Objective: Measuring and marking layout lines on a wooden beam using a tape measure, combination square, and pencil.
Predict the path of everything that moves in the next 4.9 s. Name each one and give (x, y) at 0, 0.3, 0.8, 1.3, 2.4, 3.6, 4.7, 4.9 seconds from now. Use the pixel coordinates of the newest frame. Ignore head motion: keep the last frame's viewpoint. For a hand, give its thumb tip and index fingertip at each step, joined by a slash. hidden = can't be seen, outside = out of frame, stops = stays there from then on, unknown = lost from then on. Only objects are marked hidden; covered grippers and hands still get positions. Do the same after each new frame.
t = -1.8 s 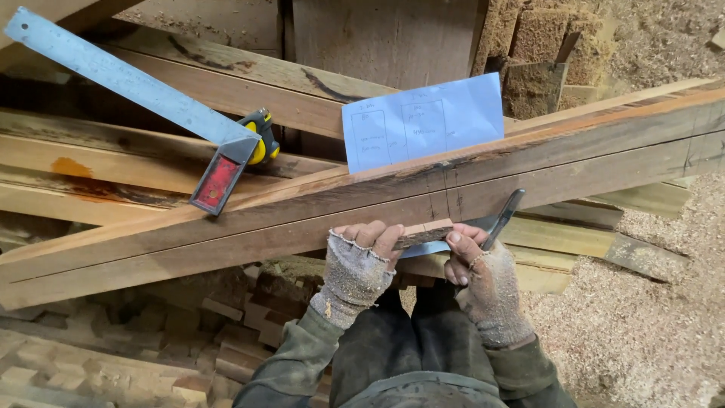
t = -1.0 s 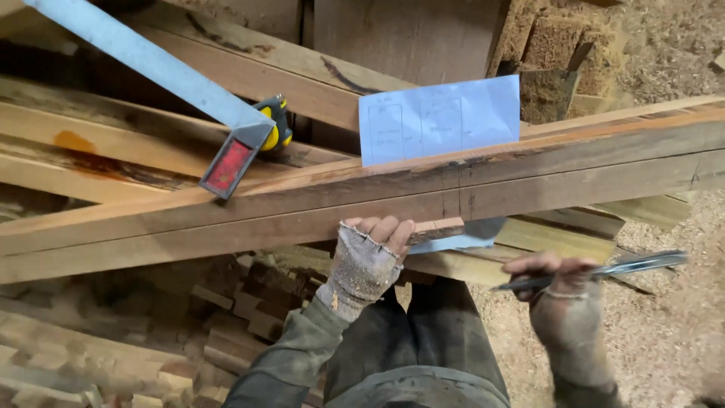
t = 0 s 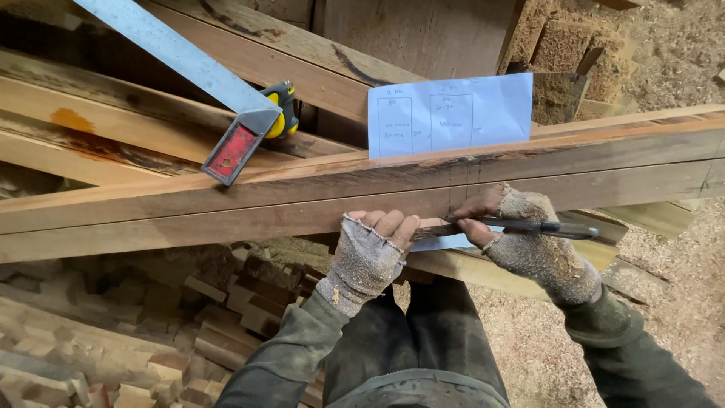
small wooden block: (426, 229) (427, 228) (426, 229) (474, 306) (529, 299) stops
dark marking pen: (523, 227) (524, 227) (522, 231) (534, 305) (477, 289) (466, 233) (481, 271) (492, 295)
steel try square with red handle: (193, 63) (193, 63) (193, 63) (193, 63) (366, 157) (418, 161) stops
left hand: (410, 236)/(419, 221) (410, 234)/(419, 221) (410, 235)/(417, 224) (451, 294)/(489, 286) (371, 266)/(365, 238) (390, 258)/(423, 214) (388, 251)/(423, 215) (387, 250)/(425, 216)
right hand: (461, 220)/(460, 212) (459, 223)/(461, 213) (464, 223)/(464, 216) (497, 310)/(492, 285) (438, 293)/(441, 270) (432, 237)/(426, 226) (452, 231)/(445, 219) (457, 253)/(447, 241)

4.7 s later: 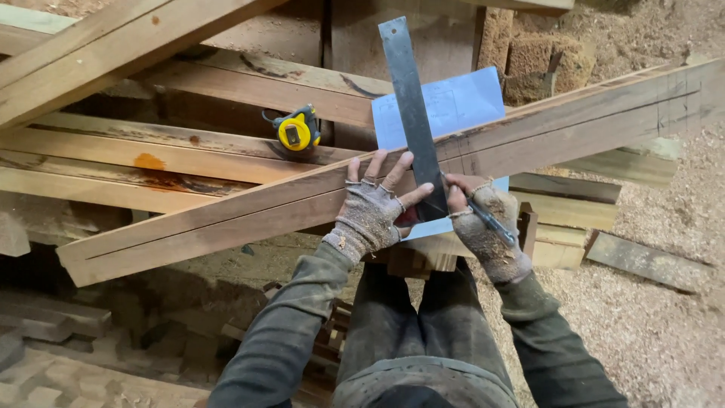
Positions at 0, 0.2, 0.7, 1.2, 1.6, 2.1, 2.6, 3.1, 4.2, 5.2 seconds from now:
dark marking pen: (483, 215) (495, 232) (502, 232) (499, 238) (525, 198) (510, 194) (506, 196) (506, 191) (542, 176) (534, 182)
steel try square with red handle: (417, 134) (414, 135) (417, 135) (412, 135) (332, 149) (194, 158) (191, 157) (196, 158) (201, 153) (203, 156)
left hand: (406, 228)/(430, 189) (405, 228)/(431, 189) (405, 231)/(431, 189) (406, 232)/(429, 191) (375, 236)/(371, 219) (285, 166)/(256, 172) (280, 166)/(255, 172) stops
right hand: (453, 188)/(445, 178) (460, 204)/(450, 195) (466, 204)/(456, 194) (465, 220)/(455, 210) (475, 187)/(473, 176) (458, 185)/(454, 177) (461, 182)/(454, 180) (465, 184)/(455, 179) (484, 175)/(483, 168) (484, 169)/(482, 178)

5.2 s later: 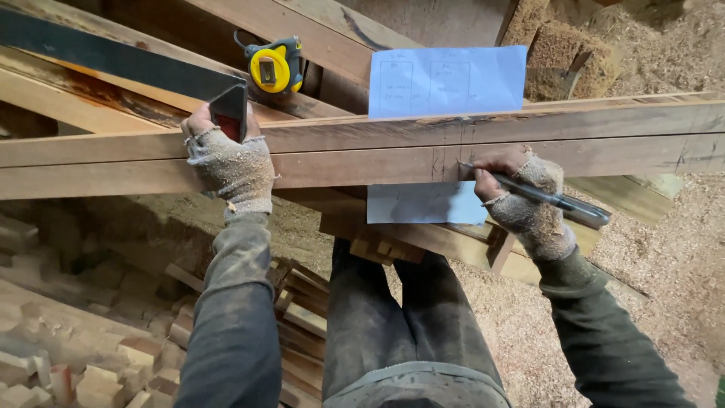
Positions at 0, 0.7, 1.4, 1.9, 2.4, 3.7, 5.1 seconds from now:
small wooden block: (500, 250) (500, 250) (500, 250) (500, 250) (500, 250) (500, 250) (99, 68)
dark marking pen: (536, 193) (525, 205) (541, 211) (489, 315) (411, 372) (598, 231) (109, 42)
steel try square with red handle: (134, 65) (132, 62) (137, 62) (181, 78) (400, 347) (598, 205) hidden
yellow and black tape measure: (274, 68) (274, 68) (274, 68) (274, 68) (274, 68) (159, 89) (35, 339)
left hand: (240, 98)/(207, 99) (239, 99)/(209, 101) (251, 101)/(212, 101) (314, 208)/(292, 193) outside/(332, 361) (129, 59)/(176, 62) (48, 298)/(58, 307)
right hand: (484, 164)/(479, 174) (478, 172)/(476, 168) (489, 180)/(486, 177) (459, 310)/(450, 294) (380, 367)/(383, 361) (580, 241)/(583, 262) (128, 79)/(133, 81)

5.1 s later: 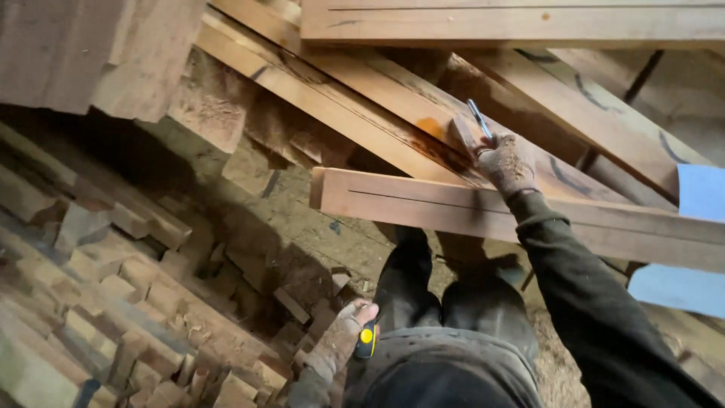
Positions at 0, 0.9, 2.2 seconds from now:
dark marking pen: (480, 121) (561, 323) outside
yellow and black tape measure: (365, 338) (502, 357) (474, 253)
left hand: (377, 304)/(377, 313) (516, 352)/(509, 326) (432, 227)/(416, 232)
right hand: (482, 147)/(479, 148) (545, 355)/(552, 353) outside

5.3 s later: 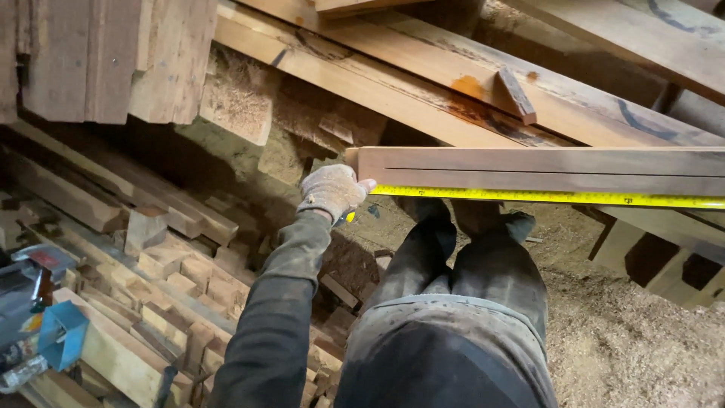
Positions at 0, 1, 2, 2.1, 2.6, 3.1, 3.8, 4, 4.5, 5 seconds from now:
dark marking pen: hidden (505, 181) (500, 183) (500, 183) (500, 185) (500, 183) (597, 224) outside outside outside
yellow and black tape measure: (344, 212) (346, 211) (346, 211) (346, 212) (347, 211) (347, 211) (344, 210) (342, 212) (400, 209) (402, 200)
left hand: (373, 181)/(356, 186) (371, 183)/(352, 183) (371, 182)/(353, 183) (371, 182)/(353, 183) (371, 183)/(353, 182) (371, 180)/(355, 180) (376, 181)/(355, 180) (377, 180)/(355, 184) (381, 176)/(352, 193) (324, 204)/(346, 180)
right hand: outside/(693, 255) (456, 181)/(457, 174) (458, 185)/(457, 178) (457, 185)/(458, 178) (456, 185)/(457, 177) (457, 182)/(457, 174) (554, 211)/(553, 195) outside outside outside

